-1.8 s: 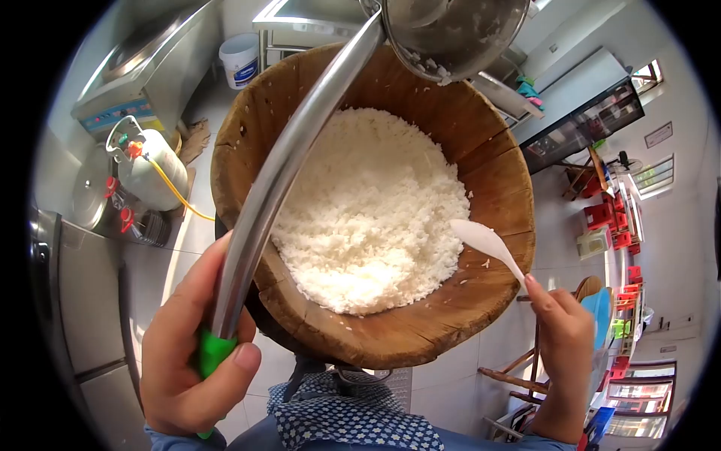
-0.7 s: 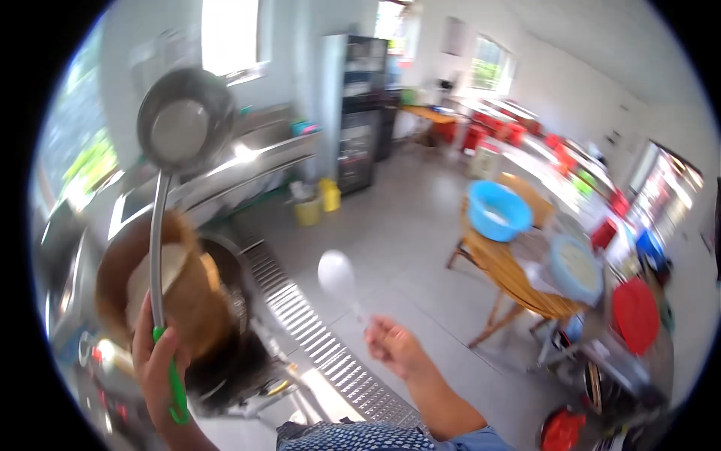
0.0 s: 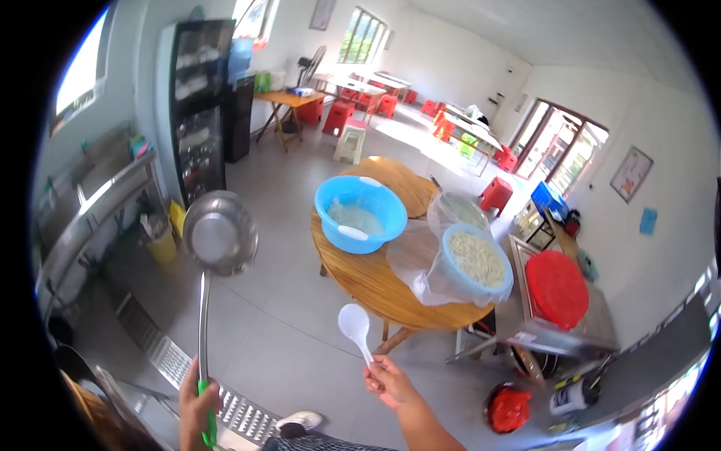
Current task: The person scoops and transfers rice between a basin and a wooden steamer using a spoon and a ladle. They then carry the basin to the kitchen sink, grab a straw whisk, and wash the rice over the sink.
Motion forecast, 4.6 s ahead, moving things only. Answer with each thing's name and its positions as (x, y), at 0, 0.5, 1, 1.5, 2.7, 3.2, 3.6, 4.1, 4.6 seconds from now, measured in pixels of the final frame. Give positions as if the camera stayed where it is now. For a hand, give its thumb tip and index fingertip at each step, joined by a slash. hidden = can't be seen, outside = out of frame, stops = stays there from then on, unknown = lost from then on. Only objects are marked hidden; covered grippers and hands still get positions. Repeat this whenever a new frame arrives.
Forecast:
steel ladle with green handle: (206, 282) (307, 189) (317, 181) (314, 176) (332, 174) stops
white plastic rice spoon: (357, 331) (429, 254) (391, 204) hidden (356, 212) (355, 216) (346, 221) (346, 224) (350, 229)
left hand: (215, 389)/(200, 355) (298, 260)/(287, 243) (318, 240)/(303, 227) (303, 224)/(296, 212) (329, 217)/(322, 205) stops
right hand: (372, 367)/(368, 362) (437, 282)/(435, 278) (405, 222)/(403, 221) (358, 224)/(354, 223) (376, 219)/(369, 220) (375, 222)/(369, 222) (362, 228)/(356, 225) (362, 231)/(357, 229) (370, 230)/(365, 231)

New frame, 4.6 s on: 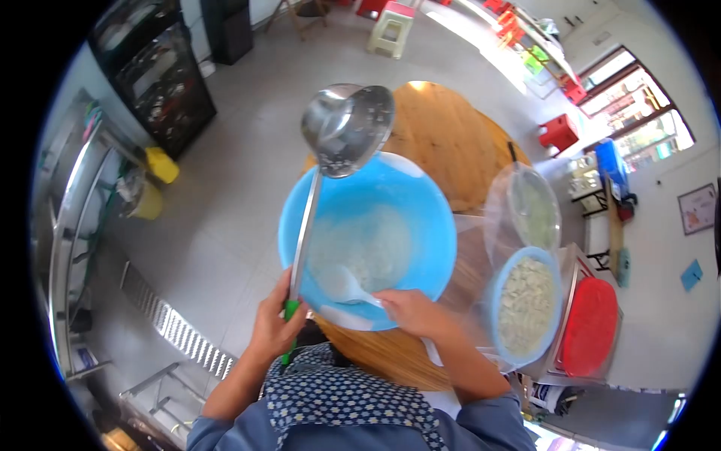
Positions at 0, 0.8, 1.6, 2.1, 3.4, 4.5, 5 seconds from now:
white plastic rice spoon: (351, 289) (370, 274) (366, 264) (369, 269) (407, 192) (418, 193) (408, 215)
right hand: (384, 302)/(376, 292) (396, 283)/(393, 272) (393, 283)/(391, 281) (390, 286)/(390, 284) (432, 230)/(419, 210) (443, 235)/(436, 214) (428, 232)/(419, 216)

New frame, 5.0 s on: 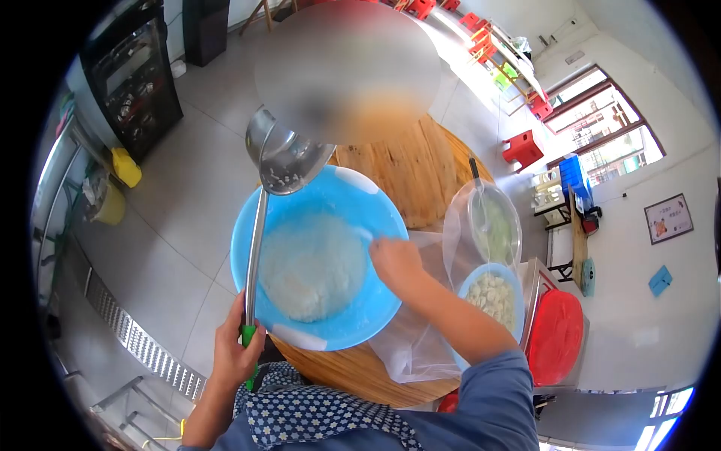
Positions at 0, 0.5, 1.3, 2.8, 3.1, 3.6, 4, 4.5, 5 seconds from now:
steel ladle with green handle: (261, 205) (260, 208) (258, 217) (244, 210) (248, 211) (252, 214) (248, 212) (246, 215) (232, 219)
white plastic rice spoon: (360, 233) (368, 256) (365, 281) (317, 256) (313, 270) (317, 289) (343, 269) (331, 296) (299, 285)
left hand: (258, 327)/(245, 288) (259, 326)/(244, 287) (258, 326)/(245, 287) (249, 332)/(232, 294) (249, 337)/(233, 298) (251, 341)/(235, 300) (248, 339)/(232, 299) (246, 340)/(230, 300) (236, 347)/(217, 304)
right hand: (381, 251)/(372, 234) (395, 270)/(393, 267) (405, 302)/(392, 293) (366, 287)/(350, 269) (360, 301)/(346, 287) (344, 298)/(339, 290) (384, 287)/(377, 275) (363, 308)/(356, 300) (332, 298)/(323, 287)

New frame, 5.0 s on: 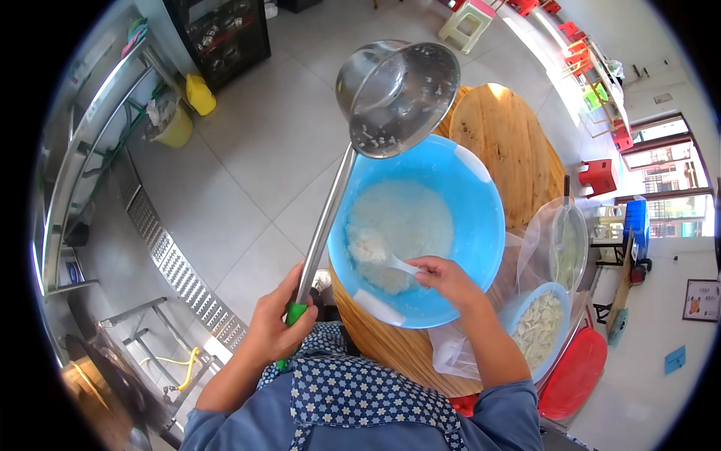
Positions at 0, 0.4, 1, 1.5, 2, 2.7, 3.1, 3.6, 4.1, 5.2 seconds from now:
steel ladle with green handle: (344, 173) (339, 190) (373, 229) (323, 198) (320, 192) (322, 188) (369, 219) (371, 225) (323, 194) (326, 192)
white plastic rice spoon: (384, 256) (438, 247) (508, 199) (433, 288) (389, 263) (410, 225) (492, 213) (486, 191) hidden (405, 280)
left hand: (311, 312)/(302, 261) (301, 341)/(290, 287) (321, 368)/(317, 311) (287, 350)/(276, 293) (282, 351)/(271, 296) (280, 352)/(269, 295) (307, 360)/(306, 303) (303, 372)/(306, 311) (281, 348)/(272, 290) unknown
right hand: (416, 278)/(408, 264) (470, 284)/(464, 267) (529, 264)/(529, 241) (463, 303)/(459, 293) (410, 279)/(407, 268) (440, 258)/(434, 242) (508, 267)/(509, 243) (499, 262)/(501, 239) (433, 233)/(428, 218) (440, 317)/(431, 298)

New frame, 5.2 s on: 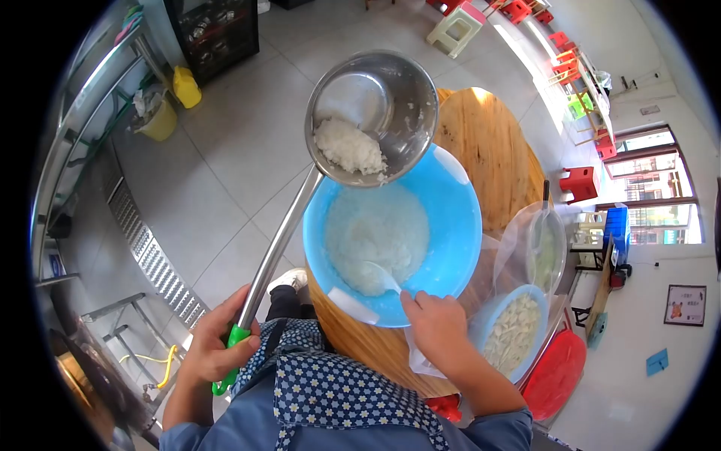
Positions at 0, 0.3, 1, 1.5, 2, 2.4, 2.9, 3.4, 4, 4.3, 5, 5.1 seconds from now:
steel ladle with green handle: (306, 187) (307, 187) (306, 188) (307, 189) (307, 188) (308, 192) (308, 193) (313, 189) (363, 232) (344, 219) (308, 197) (305, 196)
white plastic rice spoon: (382, 278) (387, 248) (389, 254) (378, 272) (408, 246) (392, 271) (362, 260) (400, 247) (474, 196) (533, 210) (396, 258) (384, 278)
right hand: (416, 316)/(407, 297) (414, 269)/(409, 262) (414, 268)/(410, 261) (392, 280)/(391, 276) (436, 276)/(432, 265) (419, 294)/(414, 282) (396, 278)/(387, 269) (439, 276)/(427, 265) (487, 263)/(491, 239) (521, 279)/(531, 255) (418, 293)/(410, 271) (418, 310)/(406, 290)

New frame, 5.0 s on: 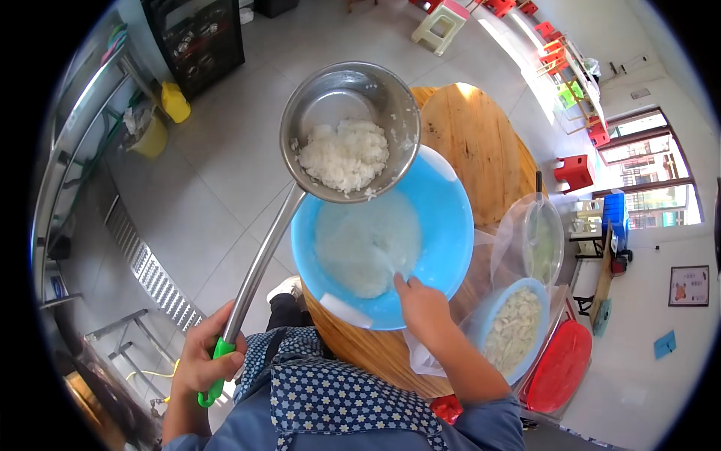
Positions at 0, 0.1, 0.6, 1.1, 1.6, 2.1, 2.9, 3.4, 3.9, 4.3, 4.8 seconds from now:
steel ladle with green handle: (291, 205) (288, 205) (281, 206) (286, 210) (285, 213) (278, 212) (314, 225) (317, 260) (225, 304) (116, 313) hidden
white plastic rice spoon: (386, 260) (375, 281) (364, 280) (386, 276) (398, 285) (358, 254) (461, 225) (514, 219) (424, 216) (319, 181) (129, 281)
left hand: (242, 363)/(236, 300) (241, 362)/(234, 300) (237, 363)/(228, 300) (236, 366)/(233, 305) (236, 365)/(232, 306) (235, 369)/(229, 310) (255, 371)/(255, 310) (260, 406)/(262, 346) outside/(204, 403) (165, 432)/(154, 388) unknown
right hand: (411, 294)/(401, 272) (411, 311)/(398, 291) (405, 299)/(383, 283) (436, 305)/(415, 288) (428, 301)/(423, 293) (373, 265)/(366, 257) (491, 281)/(481, 261) (506, 293)/(514, 268) (435, 271)/(432, 254) (350, 254)/(350, 238) (166, 308)/(166, 307)

